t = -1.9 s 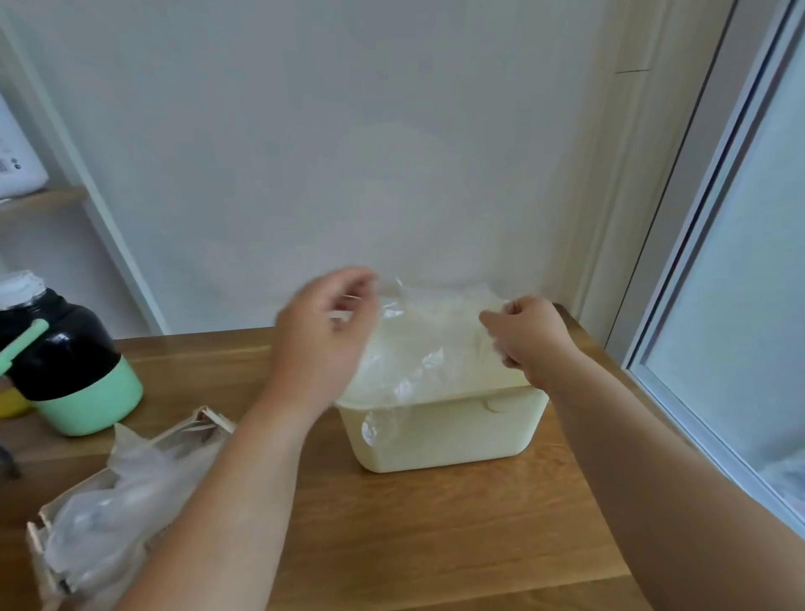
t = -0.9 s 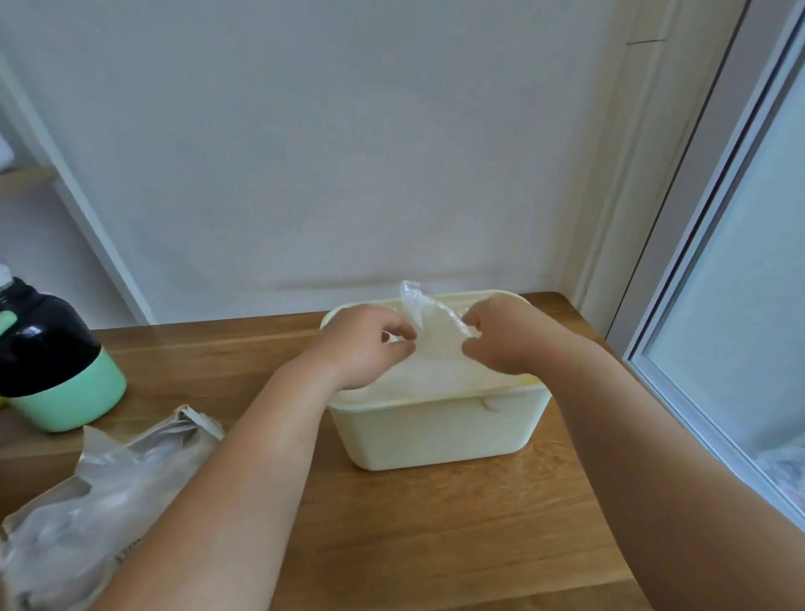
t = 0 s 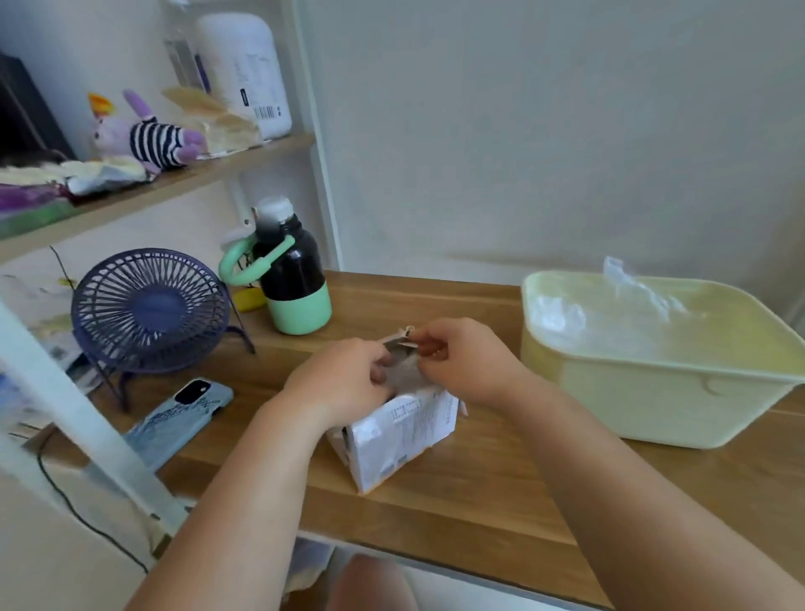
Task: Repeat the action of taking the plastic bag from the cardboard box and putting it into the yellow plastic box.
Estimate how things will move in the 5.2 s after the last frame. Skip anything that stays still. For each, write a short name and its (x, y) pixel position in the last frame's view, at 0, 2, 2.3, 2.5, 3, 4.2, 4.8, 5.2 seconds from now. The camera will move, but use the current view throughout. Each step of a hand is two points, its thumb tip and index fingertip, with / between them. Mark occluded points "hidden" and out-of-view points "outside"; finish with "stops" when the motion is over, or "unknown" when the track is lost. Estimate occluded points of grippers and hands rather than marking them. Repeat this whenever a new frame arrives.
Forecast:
small cardboard box with white label: (384, 416) (377, 397) (377, 397) (377, 397) (377, 397) (377, 397) (391, 416) (391, 413)
clear plastic glove: (402, 373) (554, 384) (546, 341) (553, 314) (612, 315) stops
left hand: (389, 380)/(399, 355) (524, 294)/(494, 280) (582, 335)/(592, 351) (540, 199)/(586, 261) (543, 261)/(487, 231) (601, 295)/(596, 299) (409, 388)/(413, 364) (397, 377)/(390, 365)

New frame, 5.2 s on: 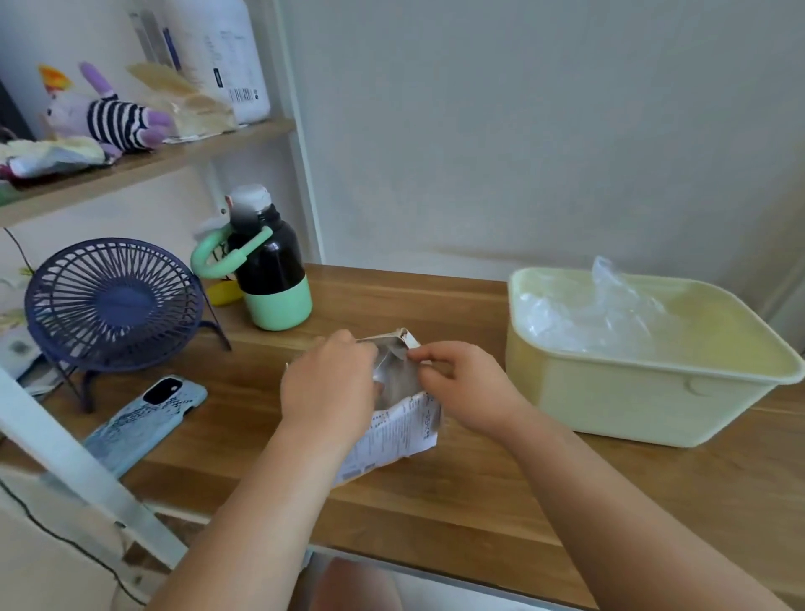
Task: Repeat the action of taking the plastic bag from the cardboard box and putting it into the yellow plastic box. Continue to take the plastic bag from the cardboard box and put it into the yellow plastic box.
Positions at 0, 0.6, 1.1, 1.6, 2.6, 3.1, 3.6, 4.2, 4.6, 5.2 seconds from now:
small cardboard box with white label: (371, 413) (360, 421) (359, 427) (354, 428) (357, 432) (361, 432) (348, 434) (339, 406) stops
clear plastic glove: (390, 372) (378, 379) (379, 371) (352, 368) (367, 365) (351, 336) (317, 309) (437, 292) (572, 288) (625, 276)
left hand: (378, 376)/(371, 363) (357, 387)/(333, 356) (364, 378)/(365, 368) (352, 376)/(362, 370) (353, 343)/(359, 358) (325, 314)/(343, 325) (262, 249)/(286, 242) (388, 225)/(403, 222) (549, 271)/(547, 260) (612, 245)/(627, 241)
right hand: (424, 363)/(401, 350) (416, 362)/(396, 349) (414, 355)/(397, 340) (372, 377)/(358, 337) (375, 313)/(371, 305) (351, 360)/(346, 339) (374, 380)/(361, 380) (485, 259)/(478, 298) (604, 248)/(617, 284) (676, 261)/(647, 262)

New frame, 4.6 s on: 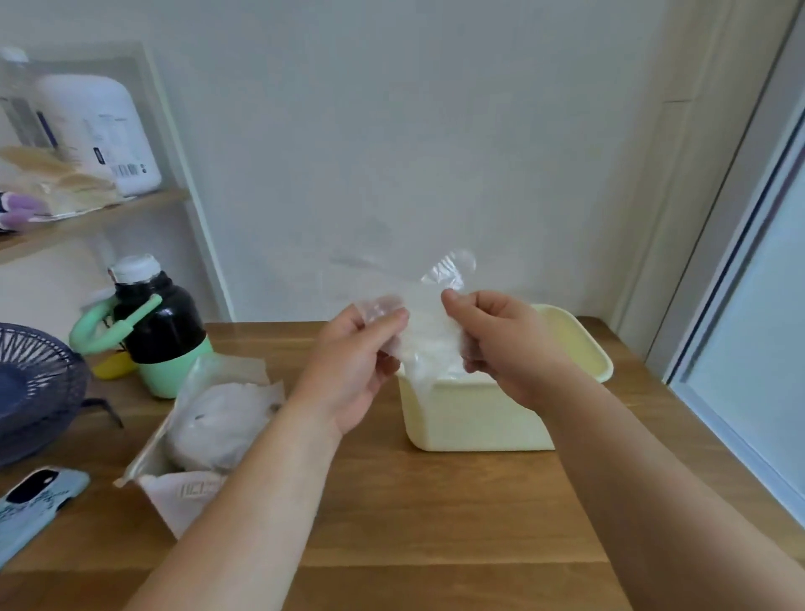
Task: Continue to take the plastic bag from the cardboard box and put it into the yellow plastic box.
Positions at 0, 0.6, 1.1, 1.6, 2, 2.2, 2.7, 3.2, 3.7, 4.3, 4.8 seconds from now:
clear plastic glove: (424, 325) (470, 308) (514, 320) (498, 296) (477, 299) (485, 304) (506, 301) (477, 329) (489, 340) (491, 356) (462, 346)
left hand: (405, 313)/(406, 303) (450, 287)/(462, 282) (514, 265)/(487, 293) (473, 287)/(462, 265) (478, 306)/(435, 263) (484, 314)/(458, 278) (477, 324)/(456, 321) (453, 281)/(447, 290) (495, 343)/(491, 317) (486, 385)/(479, 355) (434, 312)/(439, 315)
right hand: (439, 291)/(454, 319) (493, 296)/(480, 298) (507, 287)/(511, 291) (492, 313)/(494, 311) (508, 288)/(526, 286) (501, 305)/(508, 291) (528, 269)/(529, 273) (506, 276)/(512, 290) (526, 324)/(547, 320) (517, 396)/(510, 366) (480, 318)/(477, 299)

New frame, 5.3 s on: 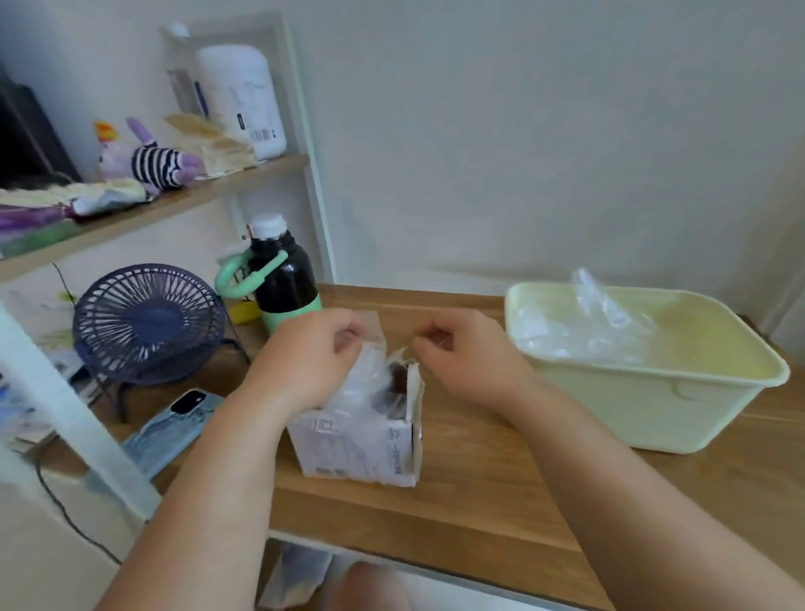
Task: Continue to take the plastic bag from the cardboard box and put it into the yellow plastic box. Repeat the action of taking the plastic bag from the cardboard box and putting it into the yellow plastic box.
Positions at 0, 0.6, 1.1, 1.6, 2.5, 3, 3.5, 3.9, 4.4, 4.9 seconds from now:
small cardboard box with white label: (356, 431) (350, 436) (348, 412) stops
clear plastic glove: (361, 378) (337, 354) (412, 335) (563, 323) (636, 322) (616, 337) (614, 336) (622, 332) (587, 331) (587, 331)
left hand: (361, 336)/(375, 324) (336, 295)/(342, 284) (405, 250)/(431, 251) (584, 295)/(547, 229) (616, 372)/(600, 318) (609, 380)/(593, 338) (557, 367)/(577, 351) (581, 371)/(580, 341) (543, 298)/(553, 301) (344, 339)/(347, 339)
right hand: (414, 335)/(407, 336) (376, 354)/(371, 350) (451, 265)/(461, 233) (602, 245)/(603, 247) (691, 312)/(699, 301) (638, 388)/(626, 355) (640, 390)/(627, 335) (639, 371)/(641, 338) (611, 310)/(596, 296) (393, 360)/(392, 335)

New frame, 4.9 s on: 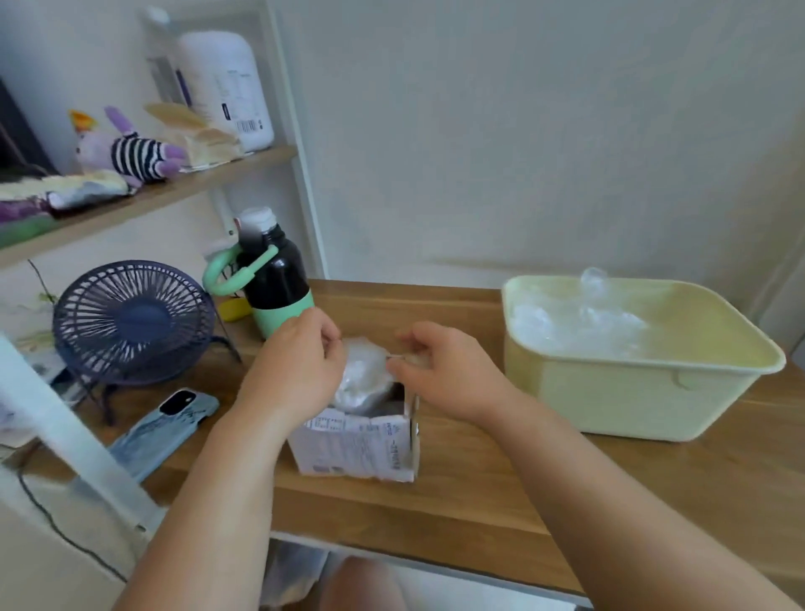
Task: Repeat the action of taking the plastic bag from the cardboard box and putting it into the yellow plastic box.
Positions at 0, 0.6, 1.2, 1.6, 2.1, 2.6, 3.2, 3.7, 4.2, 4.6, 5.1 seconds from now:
small cardboard box with white label: (356, 431) (395, 429) (395, 428) (395, 426) (406, 422) (405, 397) stops
clear plastic glove: (362, 374) (415, 381) (407, 380) (415, 360) (464, 294) (546, 307) (601, 281) (642, 271) (661, 306) (639, 318) (618, 325)
left hand: (341, 334)/(343, 335) (398, 371)/(413, 373) (413, 360)/(404, 344) (439, 383)/(424, 353) (463, 370)/(433, 335) (560, 282)/(541, 280) (500, 219)/(501, 228) (595, 245)/(539, 231) (618, 311)/(606, 283) (580, 366)/(587, 327) (572, 371)/(575, 338)
right hand: (391, 355)/(389, 330) (444, 367)/(418, 338) (402, 367)/(402, 371) (431, 313)/(434, 330) (522, 230)/(507, 243) (584, 204)/(563, 253) (663, 243)/(668, 245) (678, 266)/(689, 259) (699, 315)/(702, 295) (650, 360)/(627, 304) (625, 384)/(610, 322)

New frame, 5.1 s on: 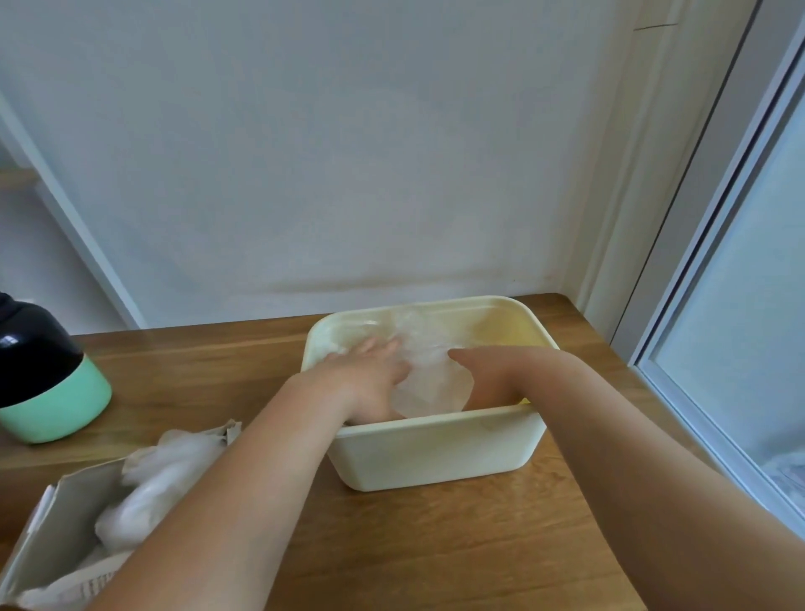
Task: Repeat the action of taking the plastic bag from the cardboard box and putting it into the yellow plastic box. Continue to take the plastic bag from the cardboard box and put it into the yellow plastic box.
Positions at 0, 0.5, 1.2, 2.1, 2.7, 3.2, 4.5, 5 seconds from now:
small cardboard box with white label: (116, 532) (116, 532) (116, 532) (149, 575) (132, 584) (120, 539) stops
clear plastic glove: (428, 368) (398, 388) (398, 388) (398, 388) (398, 388) (398, 388) hidden hidden
clear plastic glove: hidden hidden (180, 483) (174, 494) (195, 410) (324, 301) (432, 357) (431, 374)
left hand: (403, 415)/(411, 370) (412, 381)/(395, 349) (166, 454)/(165, 451) (175, 465)/(163, 459) (217, 489)/(194, 394) (271, 348)/(319, 315) (438, 386)/(408, 316) (405, 412)/(401, 376)
right hand: (456, 419)/(446, 344) (460, 354)/(465, 316) (215, 427)/(206, 418) (188, 486)/(175, 452) (248, 340)/(243, 353) (365, 254)/(375, 261) (455, 409)/(440, 340) (457, 419)/(448, 348)

